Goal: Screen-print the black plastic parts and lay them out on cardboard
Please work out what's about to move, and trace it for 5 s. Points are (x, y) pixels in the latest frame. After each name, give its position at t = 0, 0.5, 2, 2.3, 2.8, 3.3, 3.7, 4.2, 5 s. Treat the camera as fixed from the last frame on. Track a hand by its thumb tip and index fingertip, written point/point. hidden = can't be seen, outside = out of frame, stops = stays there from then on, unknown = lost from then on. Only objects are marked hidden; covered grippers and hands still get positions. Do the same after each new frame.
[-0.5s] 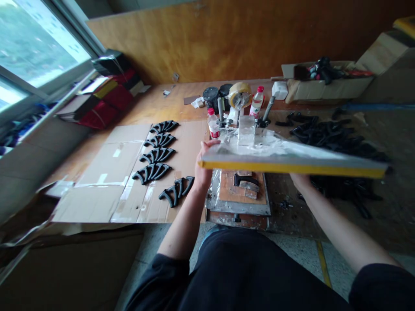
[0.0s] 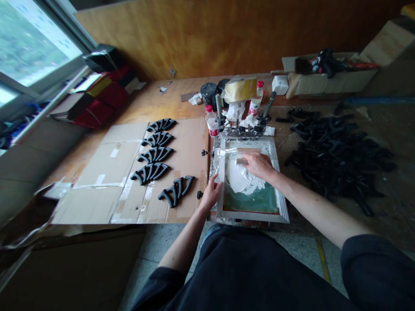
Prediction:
screen-printing frame with yellow edge: (250, 180) (252, 180) (261, 127) stops
ink-covered squeegee: (245, 157) (244, 180) (243, 121) stops
black plastic handle: (165, 197) (165, 197) (148, 206) (147, 205) (144, 203) (125, 201) (121, 192) hidden hidden
black plastic handle: hidden hidden (180, 182) (181, 179) (186, 174) (168, 191) (158, 193) hidden hidden
black plastic handle: (172, 192) (172, 192) (172, 192) (172, 193) (172, 196) (152, 198) (141, 194) hidden hidden
black plastic handle: (180, 187) (180, 187) (180, 187) (180, 187) (179, 191) (160, 196) (149, 194) hidden hidden
black plastic handle: (187, 183) (187, 183) (187, 183) (186, 184) (194, 178) (171, 194) (155, 194) hidden hidden
left hand: (221, 182)/(219, 175) (222, 182)/(219, 176) (165, 203)/(172, 207) unknown
right hand: (244, 165)/(243, 163) (250, 182)/(241, 182) (188, 190)/(188, 188) (178, 189)/(184, 186) (188, 184)/(192, 181) (164, 205)/(170, 199) (153, 208)/(156, 196) (313, 167)/(313, 164) (309, 181)/(311, 174)

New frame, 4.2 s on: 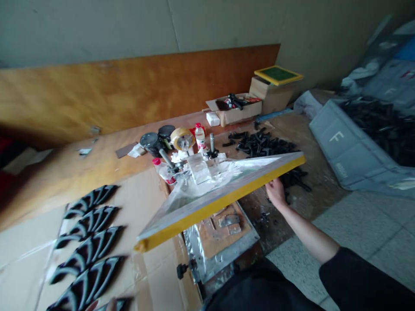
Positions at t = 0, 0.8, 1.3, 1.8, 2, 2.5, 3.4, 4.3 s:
screen-printing frame with yellow edge: (217, 190) (217, 190) (217, 190) (232, 169) (233, 194) (227, 212) (230, 214) (224, 169)
ink-covered squeegee: (198, 168) (198, 168) (198, 168) (198, 168) (198, 168) (210, 198) (206, 191) (195, 163)
black plastic handle: hidden (265, 183) (228, 212) (216, 225) hidden hidden hidden (187, 223)
right hand: (265, 178)/(263, 174) (268, 186)/(266, 180) (237, 209)/(227, 210) (216, 237)/(204, 225) (228, 223)/(225, 218) (210, 204)/(206, 198) (207, 196)/(198, 184) (235, 196)/(233, 198)

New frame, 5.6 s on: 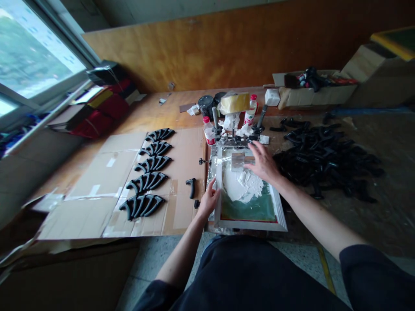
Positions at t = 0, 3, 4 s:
ink-covered squeegee: (239, 160) (241, 157) (242, 197)
left hand: (220, 189)/(215, 179) (214, 183)/(216, 177) (219, 190)/(217, 185)

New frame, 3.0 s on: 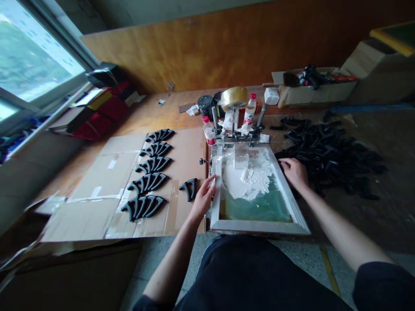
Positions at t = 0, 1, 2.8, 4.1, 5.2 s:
screen-printing frame with yellow edge: (253, 186) (250, 186) (281, 139) (249, 185) (278, 142)
ink-covered squeegee: (241, 156) (243, 196) (239, 128) (241, 186) (242, 131)
black plastic handle: hidden hidden (237, 185) hidden (229, 191)
left hand: (214, 183)/(216, 177) (220, 190)/(218, 185) unknown

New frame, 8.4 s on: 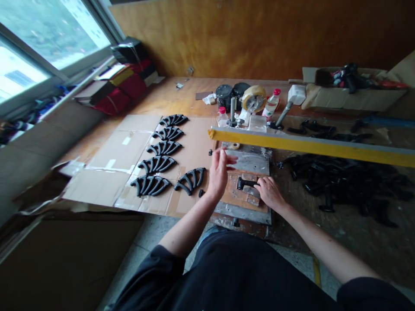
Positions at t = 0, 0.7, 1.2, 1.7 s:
black plastic handle: (201, 175) (201, 175) (199, 176) (192, 173)
black plastic handle: (195, 177) (195, 177) (192, 178) (184, 174)
black plastic handle: (188, 181) (188, 181) (182, 183) (173, 176)
black plastic handle: (182, 187) (173, 194) (170, 188) (161, 179)
black plastic handle: (246, 183) (200, 172) (201, 171) (194, 169)
left hand: (227, 154)/(233, 155) (181, 192)/(187, 202) (196, 188)/(191, 182) (190, 180)/(186, 174)
right hand: (255, 187)/(257, 187) (198, 183)/(200, 179) (198, 181)/(200, 177) (200, 183)/(199, 180)

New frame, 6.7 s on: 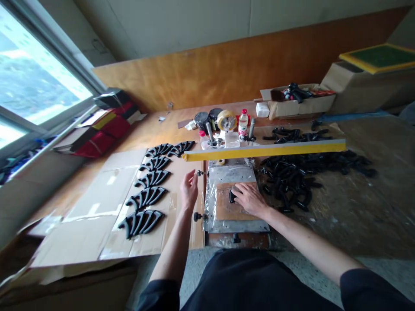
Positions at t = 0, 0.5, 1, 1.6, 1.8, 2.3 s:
screen-printing frame with yellow edge: (259, 150) (246, 190) (243, 195) (245, 195) (247, 195) (263, 158)
ink-covered squeegee: (231, 140) (231, 140) (234, 188) (240, 192) (234, 167) (232, 144)
left hand: (196, 175)/(196, 171) (207, 182)/(214, 182) (217, 198)/(214, 190) (217, 197)/(214, 190) (215, 193)/(212, 186) (209, 168)/(216, 169)

